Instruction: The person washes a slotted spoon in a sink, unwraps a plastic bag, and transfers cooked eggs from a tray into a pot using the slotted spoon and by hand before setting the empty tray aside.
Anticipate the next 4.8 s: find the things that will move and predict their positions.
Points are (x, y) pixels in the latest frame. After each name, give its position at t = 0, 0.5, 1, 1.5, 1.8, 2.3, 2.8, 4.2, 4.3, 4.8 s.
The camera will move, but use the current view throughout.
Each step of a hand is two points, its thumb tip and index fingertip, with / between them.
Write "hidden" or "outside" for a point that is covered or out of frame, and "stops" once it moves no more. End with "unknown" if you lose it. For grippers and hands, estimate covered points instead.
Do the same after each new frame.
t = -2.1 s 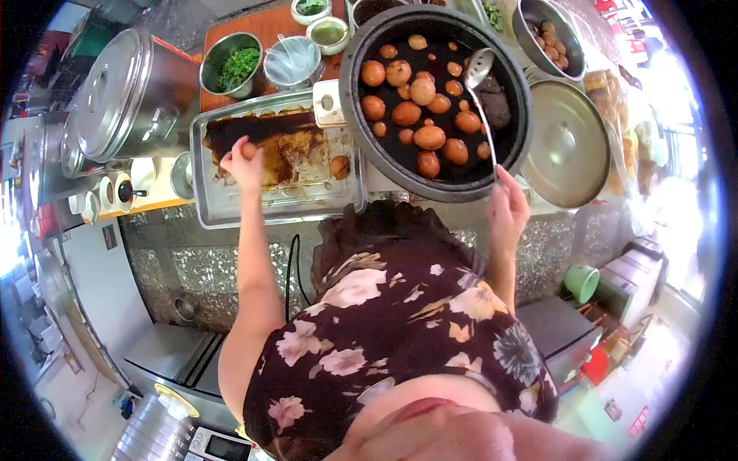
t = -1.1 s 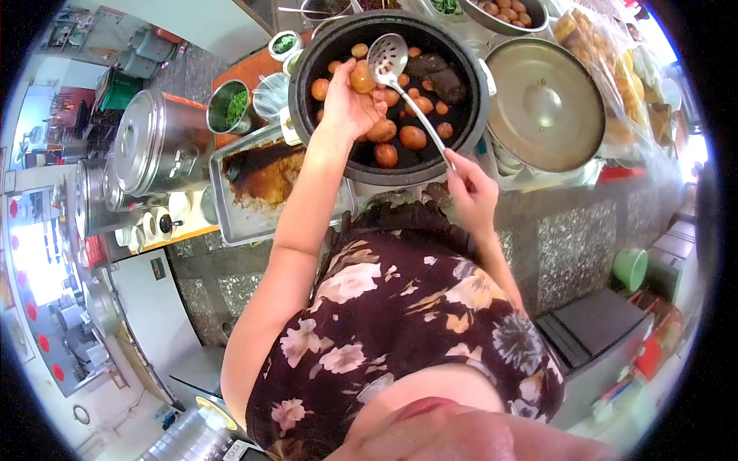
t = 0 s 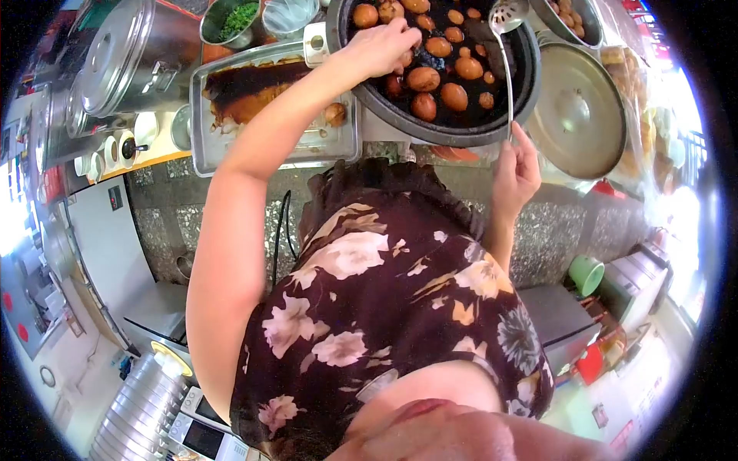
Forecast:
metal slotted spoon: (507, 67) (516, 69) (489, 49) (476, 78) (472, 70) stops
rectangular metal tray: (268, 104) (268, 104) (268, 104) (265, 108) (258, 122) (209, 178) (276, 208) (551, 148) (553, 122) (580, 83)
cracked brown braised egg: (334, 114) (334, 114) (334, 114) (334, 114) (334, 114) (298, 155) (324, 165) hidden hidden (501, 100)
left hand: (403, 65)/(410, 47) (276, 56)/(271, 52) (272, 129)/(260, 110) (249, 156)/(253, 158) (246, 175)/(247, 174) (192, 232)/(194, 233) (231, 246)/(231, 239) (475, 162)/(509, 134) (471, 149)/(507, 124) (476, 111)/(495, 83)
right hand: (505, 145)/(515, 126) (509, 152)/(519, 132) (487, 129)/(492, 114) (507, 134)/(518, 119) (506, 111)/(523, 94) (349, 173)/(366, 126) (409, 201)/(388, 172) (688, 270)/(684, 243) unknown

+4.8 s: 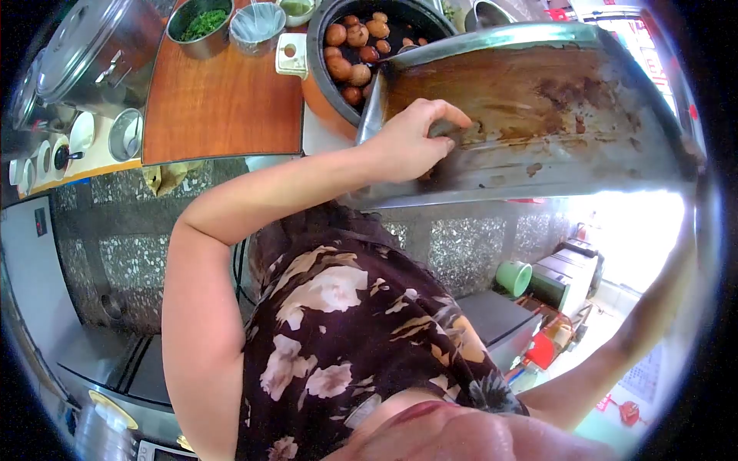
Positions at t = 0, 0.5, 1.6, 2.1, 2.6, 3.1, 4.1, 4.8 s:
rectangular metal tray: (530, 118) (531, 110) (448, 160) (193, 183) (208, 136) stops
round metal bowl: (490, 16) (490, 16) (490, 16) (490, 16) (490, 16) (490, 16) (495, 16) (413, 19)
cracked brown braised egg: (441, 130) (458, 139) hidden (140, 195) (215, 134) (236, 124) (220, 130) (220, 130)
batch of brown eggs: (504, 44) (504, 44) (504, 44) (504, 44) (504, 44) (504, 44) (498, 15) (404, 38)
left hand: (444, 145)/(461, 119) (458, 168)/(480, 132) (430, 176)/(467, 140) (147, 198)/(137, 157) (215, 139)/(219, 117) (229, 134)/(232, 113) (396, 36)/(399, 14) (402, 71)/(383, 12)
right hand: (677, 180)/(668, 167) (685, 211)/(681, 198) (567, 261)/(567, 243) (313, 203)/(298, 158) (289, 166)/(286, 153) (436, 112)/(427, 104) (545, 37)/(538, 32) (487, 45)/(493, 15)

